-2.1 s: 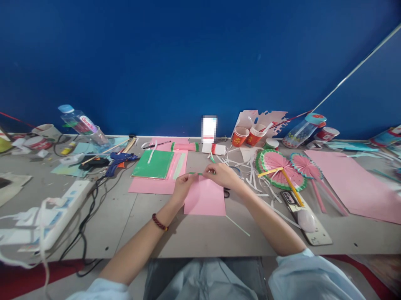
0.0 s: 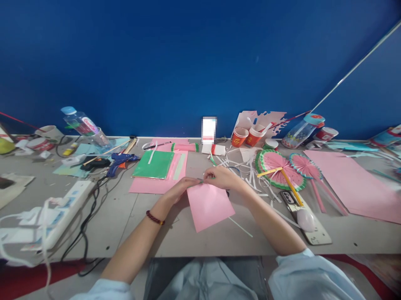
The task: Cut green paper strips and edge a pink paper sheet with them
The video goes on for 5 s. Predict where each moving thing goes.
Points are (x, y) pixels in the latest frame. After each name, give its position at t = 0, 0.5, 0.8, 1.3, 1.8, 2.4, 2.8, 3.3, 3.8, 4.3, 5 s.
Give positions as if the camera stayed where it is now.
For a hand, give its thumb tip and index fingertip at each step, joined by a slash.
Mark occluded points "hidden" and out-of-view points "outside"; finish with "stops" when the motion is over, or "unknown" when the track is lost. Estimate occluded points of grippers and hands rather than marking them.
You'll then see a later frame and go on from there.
left hand: (202, 182)/(202, 186) (200, 181)/(200, 188) (198, 179)/(199, 184) (199, 180)/(198, 186) (200, 187)/(201, 193) (203, 186)/(200, 192) (204, 184)/(193, 192) (204, 184)/(204, 190) (203, 183)/(206, 189) (205, 185)/(204, 193) (201, 185)/(190, 188)
right hand: (207, 180)/(205, 182) (209, 175)/(207, 176) (211, 175)/(208, 176) (211, 175)/(210, 179) (213, 177)/(210, 180) (208, 181)/(204, 183) (210, 176)/(206, 178) (210, 176)/(207, 177) (211, 176)/(208, 178) (209, 179)/(206, 183) (213, 170)/(209, 171)

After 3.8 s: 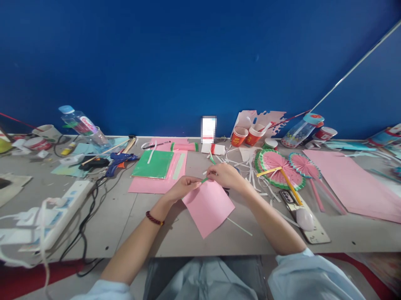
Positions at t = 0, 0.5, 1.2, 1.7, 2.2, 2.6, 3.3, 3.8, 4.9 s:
pink paper sheet with green edge: (208, 207) (209, 211) (207, 207) (208, 208) (206, 207) (210, 196) (197, 173) (202, 179) (202, 170)
left hand: (203, 183)/(205, 189) (205, 185)/(204, 193) (200, 184)/(190, 188) (201, 183)/(200, 189) (201, 183)/(195, 191) (201, 179)/(203, 182) (182, 172)/(183, 163) (187, 173)/(187, 165) (193, 171)/(194, 171)
right hand: (211, 175)/(208, 178) (209, 178)/(205, 183) (213, 169)/(209, 171) (201, 181)/(204, 179) (207, 175)/(211, 181) (211, 161)/(207, 166) (224, 157)/(220, 159) (211, 155)/(213, 157) (196, 164)/(198, 165)

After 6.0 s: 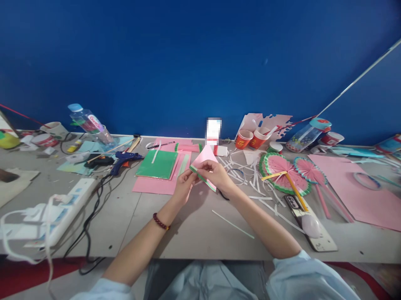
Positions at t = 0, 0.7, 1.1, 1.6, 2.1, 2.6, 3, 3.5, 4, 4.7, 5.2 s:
left hand: (200, 173)/(201, 170) (199, 172)/(200, 169) (199, 173)/(201, 171) (200, 173)/(202, 169) (200, 174)/(201, 169) (200, 174)/(202, 169) (194, 169)/(197, 171) (190, 167)/(191, 172) (189, 166)/(191, 169) (189, 166)/(192, 167) (187, 164)/(193, 163)
right hand: (198, 170)/(198, 169) (203, 163)/(204, 162) (197, 168)/(199, 168) (198, 170)/(195, 169) (199, 171)/(194, 168) (199, 171)/(194, 169) (198, 172)/(193, 171) (198, 172)/(198, 171) stops

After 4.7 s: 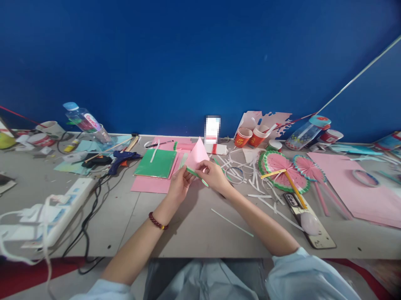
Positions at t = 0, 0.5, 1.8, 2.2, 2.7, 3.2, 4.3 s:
pink paper sheet with green edge: (198, 158) (197, 159) (204, 167) (196, 163) (196, 160) (195, 158) (196, 164)
left hand: (188, 165)/(190, 165) (186, 163)/(191, 162) (200, 173)/(200, 165) (192, 167)/(194, 173) (189, 164)/(192, 167) (197, 172)/(198, 171) (196, 169)/(200, 173)

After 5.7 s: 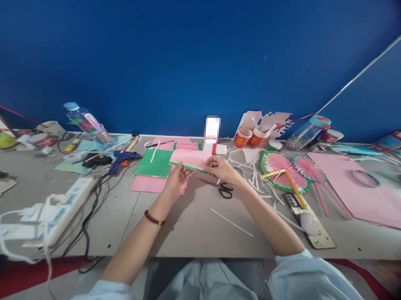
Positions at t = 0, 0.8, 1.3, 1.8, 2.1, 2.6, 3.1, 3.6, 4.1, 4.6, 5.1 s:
pink paper sheet with green edge: (191, 160) (192, 157) (192, 156) (190, 157) (191, 157) (191, 160) (191, 163) (195, 162) (201, 205) (210, 232) (206, 228)
pale green paper strip: (189, 165) (190, 165) (190, 165) (189, 164) (190, 164) (191, 166) (191, 168) (195, 167) (221, 208) (228, 220) (223, 216)
left hand: (182, 162)/(187, 160) (183, 161)/(190, 161) (183, 160)/(190, 160) (181, 159)/(187, 159) (184, 159)/(190, 158) (183, 162)/(189, 165) (189, 166)/(190, 168) (193, 173)/(197, 169) (196, 171)/(207, 176) (210, 199)/(215, 192) (211, 204)/(216, 189)
right hand: (203, 169)/(206, 165) (206, 168)/(209, 165) (206, 168)/(210, 166) (212, 153)/(211, 164) (201, 163)/(202, 169) (201, 166)/(203, 169) (202, 167)/(203, 171) (210, 162)/(207, 163) (215, 185)/(216, 187) (211, 186)/(213, 191) (235, 194)/(230, 198)

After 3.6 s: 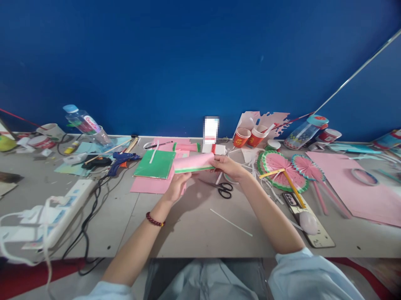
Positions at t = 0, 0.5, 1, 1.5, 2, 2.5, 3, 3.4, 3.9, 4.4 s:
pink paper sheet with green edge: (194, 163) (200, 206) (210, 232) (205, 228) (203, 223) (203, 223) (206, 222) (207, 220) (208, 217) (209, 214)
pale green paper strip: (231, 223) (231, 223) (231, 223) (231, 223) (239, 228) (242, 252) (238, 227) (194, 202) (198, 181) (192, 195)
pale green paper strip: (194, 167) (220, 208) (227, 220) (222, 216) (221, 212) (221, 211) (222, 209) (223, 209) (223, 204) (224, 201)
left hand: (192, 173)/(196, 169) (195, 172)/(206, 177) (209, 199)/(214, 192) (210, 204)/(215, 189) (207, 199)/(213, 187) (207, 198)/(212, 189) (208, 196)/(210, 196) (210, 191)/(211, 195) (207, 182)/(211, 188) (206, 180)/(210, 185)
right hand: (209, 162)/(206, 164) (214, 186)/(215, 187) (210, 186)/(212, 191) (234, 194)/(230, 198) (256, 256)/(245, 234) (267, 269)/(257, 264) (245, 207)/(239, 215) (209, 179)/(206, 185) (204, 174)/(200, 173) (200, 175)/(201, 176)

